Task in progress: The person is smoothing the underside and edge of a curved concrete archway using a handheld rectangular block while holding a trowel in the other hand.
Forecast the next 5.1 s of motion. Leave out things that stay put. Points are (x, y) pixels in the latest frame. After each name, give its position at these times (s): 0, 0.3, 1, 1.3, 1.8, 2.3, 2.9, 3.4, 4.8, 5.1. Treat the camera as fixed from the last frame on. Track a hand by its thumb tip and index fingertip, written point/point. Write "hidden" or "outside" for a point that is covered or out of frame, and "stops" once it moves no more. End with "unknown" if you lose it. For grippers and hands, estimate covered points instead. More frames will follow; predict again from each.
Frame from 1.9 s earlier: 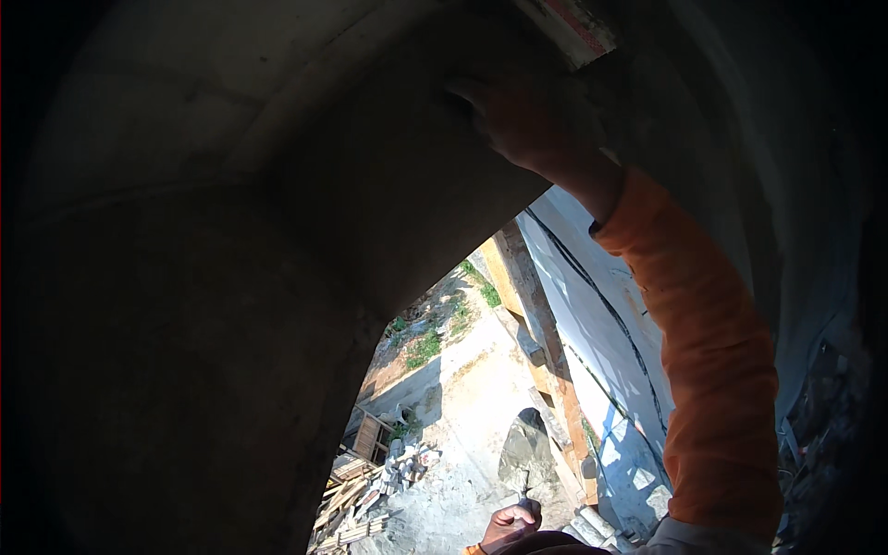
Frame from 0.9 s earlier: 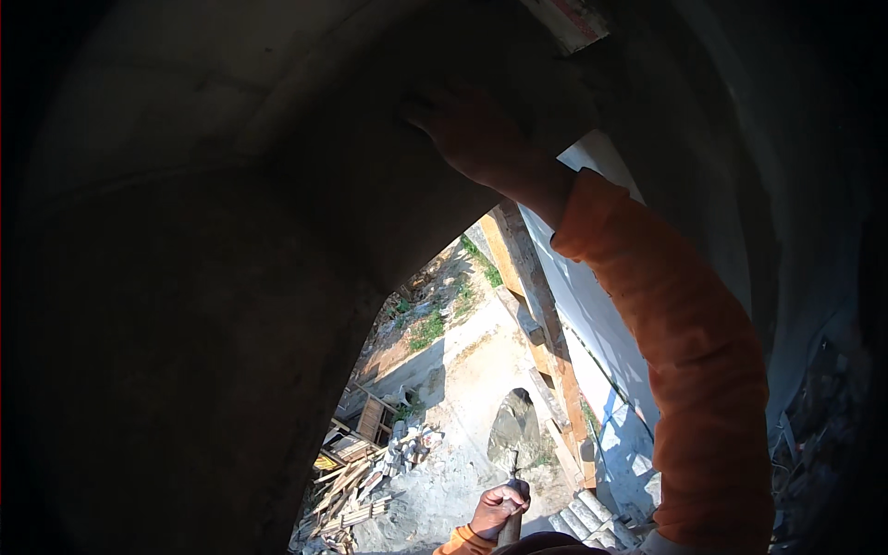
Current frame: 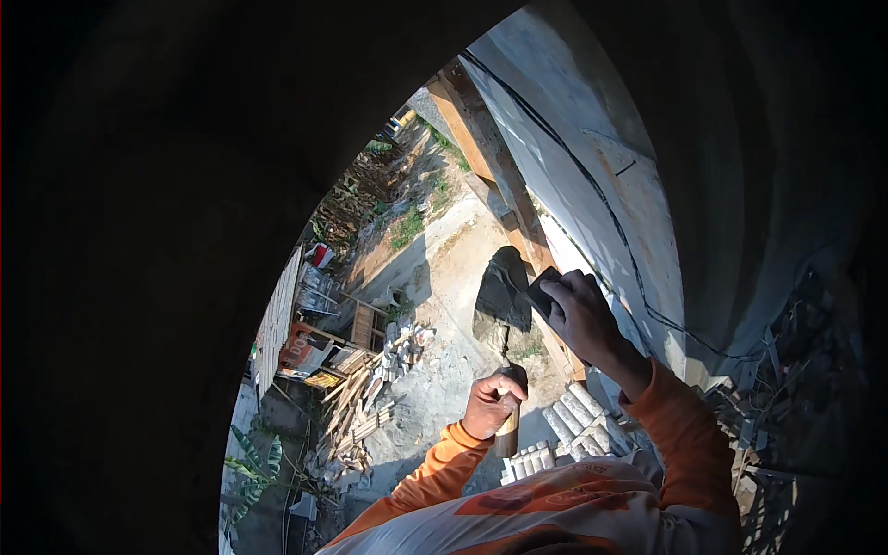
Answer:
pointed trowel with wooden handle: (505, 323) (492, 331) (492, 336) (490, 337) (496, 333) (492, 336) (485, 337) stops
dark rectangular smoothing block: (549, 298) (505, 46) outside outside outside outside (395, 8) hidden hidden hidden
left hand: (516, 395)/(521, 398) (509, 392)/(513, 393) (510, 392)/(513, 391) (507, 388)/(510, 388) (513, 391)/(514, 391) (511, 388)/(513, 388) (505, 390)/(508, 390) (503, 392)/(506, 392) stops
right hand: (560, 306)/(549, 285) (495, 9)/outside outside outside outside outside outside outside outside outside

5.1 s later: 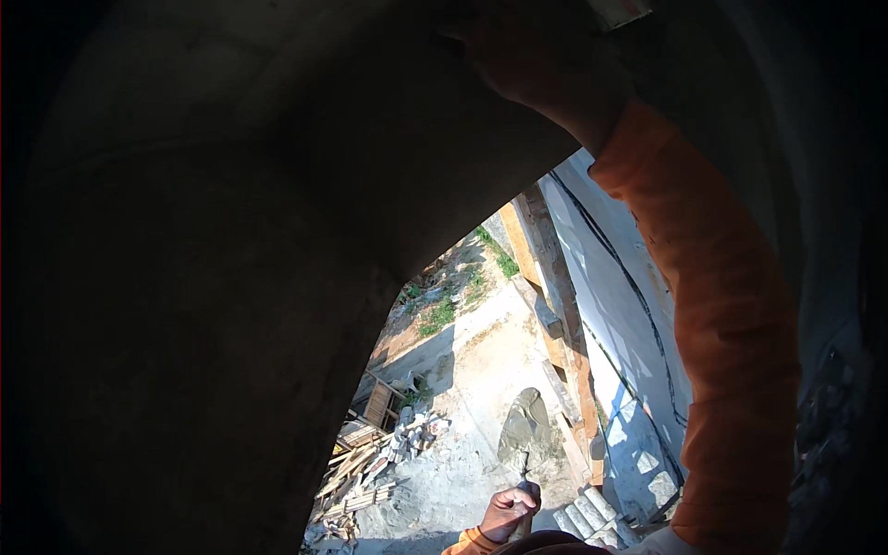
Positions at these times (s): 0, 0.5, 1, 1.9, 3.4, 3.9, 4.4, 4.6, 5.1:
dark rectangular smoothing block: hidden (540, 131) (544, 92) (423, 139) (414, 137) (358, 133) (438, 125) (463, 140) (476, 102)
right hand: (460, 60)/(440, 45) (531, 87)/(510, 64) (539, 72)/(516, 48) (394, 139)/(370, 128) (374, 180)/(356, 167) (341, 186)/(317, 180) (395, 155)/(382, 141) (430, 170)/(401, 152) (435, 143)/(413, 126)

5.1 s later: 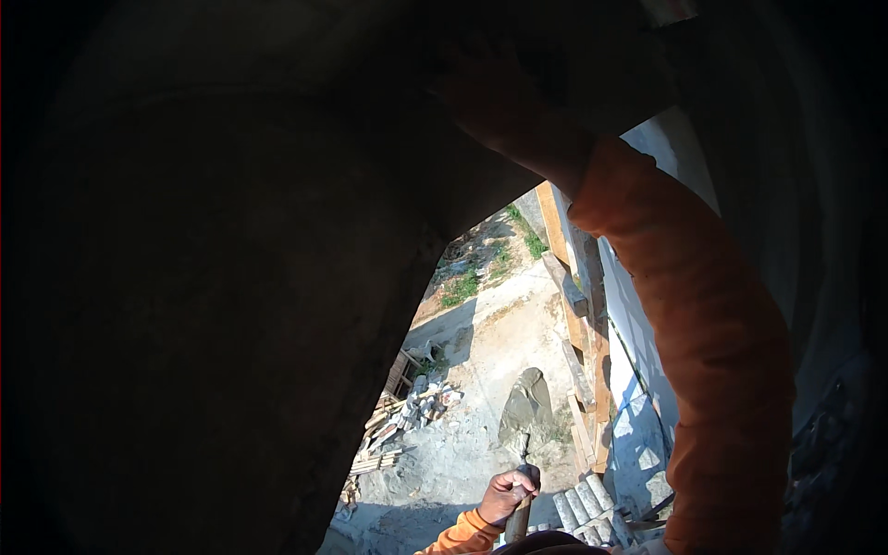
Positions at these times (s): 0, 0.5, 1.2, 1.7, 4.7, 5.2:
dark rectangular smoothing block: (502, 75) (505, 122) (698, 500) (673, 495) hidden hidden
left hand: (528, 487)/(529, 489) (527, 487)/(528, 489) (520, 486)/(525, 487) (513, 500)/(515, 501) unknown
right hand: (458, 114)/(435, 96) (477, 137)/(446, 119) (721, 468)/(709, 465) (698, 474)/(687, 466) (377, 15)/(381, 8) (382, 19)/(368, 9)

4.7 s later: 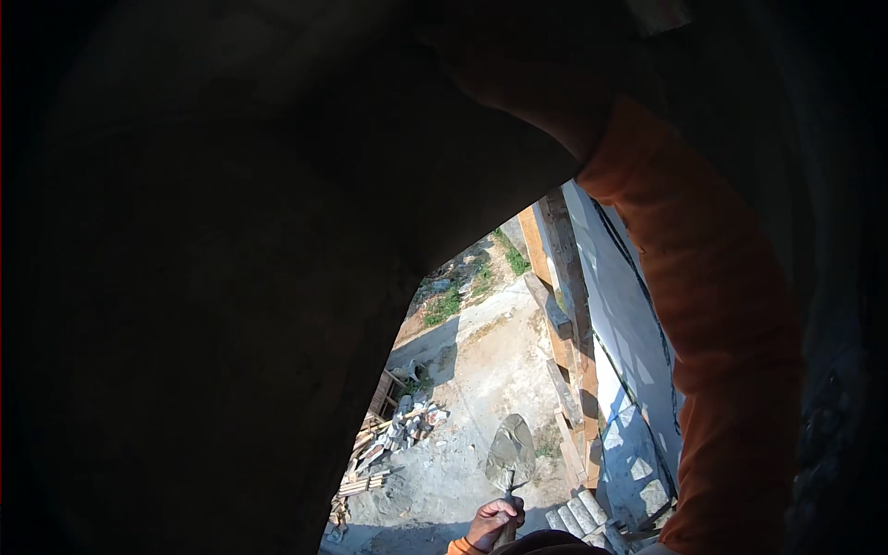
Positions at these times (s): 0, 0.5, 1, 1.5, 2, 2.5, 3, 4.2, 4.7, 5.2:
pointed trowel with wooden handle: hidden hidden hidden (510, 466) (516, 464) (516, 462) (517, 465) (511, 460) (519, 462) (556, 470)
dark rectangular smoothing block: hidden hidden hidden (440, 152) (400, 101) (390, 37) hidden hidden (701, 482) (686, 541)
right hand: (456, 49)/(455, 41) (463, 56)/(446, 40) (386, 103)/(362, 92) (397, 151)/(373, 140) (376, 157)/(353, 140) (332, 96)/(323, 79) outside (334, 107)/(324, 90) (718, 448)/(709, 441) (703, 542)/(699, 537)

